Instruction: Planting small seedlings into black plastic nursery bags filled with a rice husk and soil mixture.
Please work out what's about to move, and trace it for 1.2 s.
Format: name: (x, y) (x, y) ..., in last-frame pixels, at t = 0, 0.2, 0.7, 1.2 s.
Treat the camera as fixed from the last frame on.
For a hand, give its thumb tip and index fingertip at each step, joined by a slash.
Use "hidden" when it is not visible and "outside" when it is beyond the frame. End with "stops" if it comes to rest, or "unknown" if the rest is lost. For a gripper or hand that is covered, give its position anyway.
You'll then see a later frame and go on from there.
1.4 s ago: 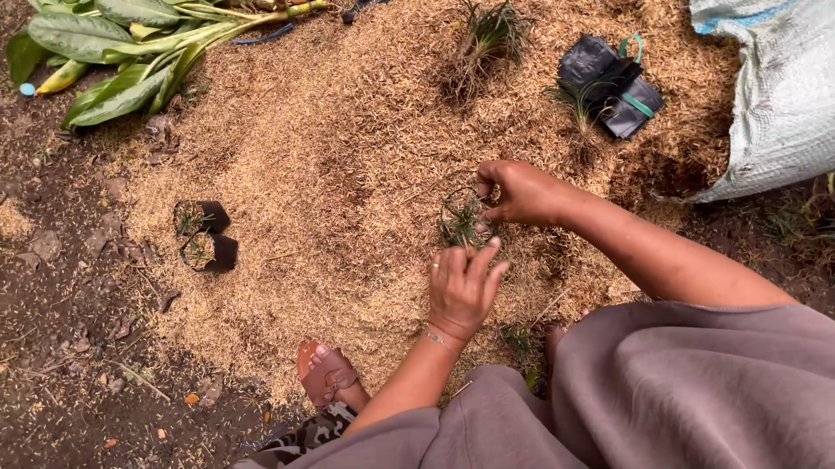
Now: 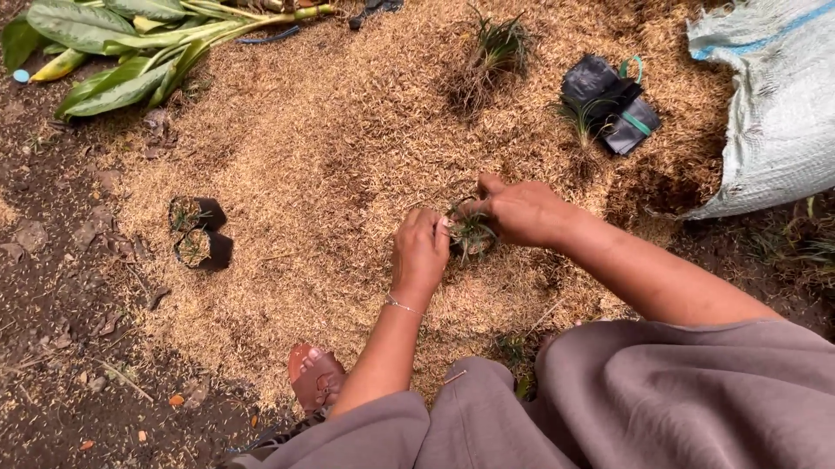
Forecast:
black nursery bag with seedling: (471, 228) (472, 228) (465, 225) (391, 167)
left hand: (439, 226)/(442, 228) (445, 227)/(422, 203) (431, 229)/(443, 220) (357, 165)/(362, 166)
right hand: (497, 223)/(456, 216) (492, 226)/(465, 219) (486, 226)/(483, 232) (593, 106)/(611, 64)

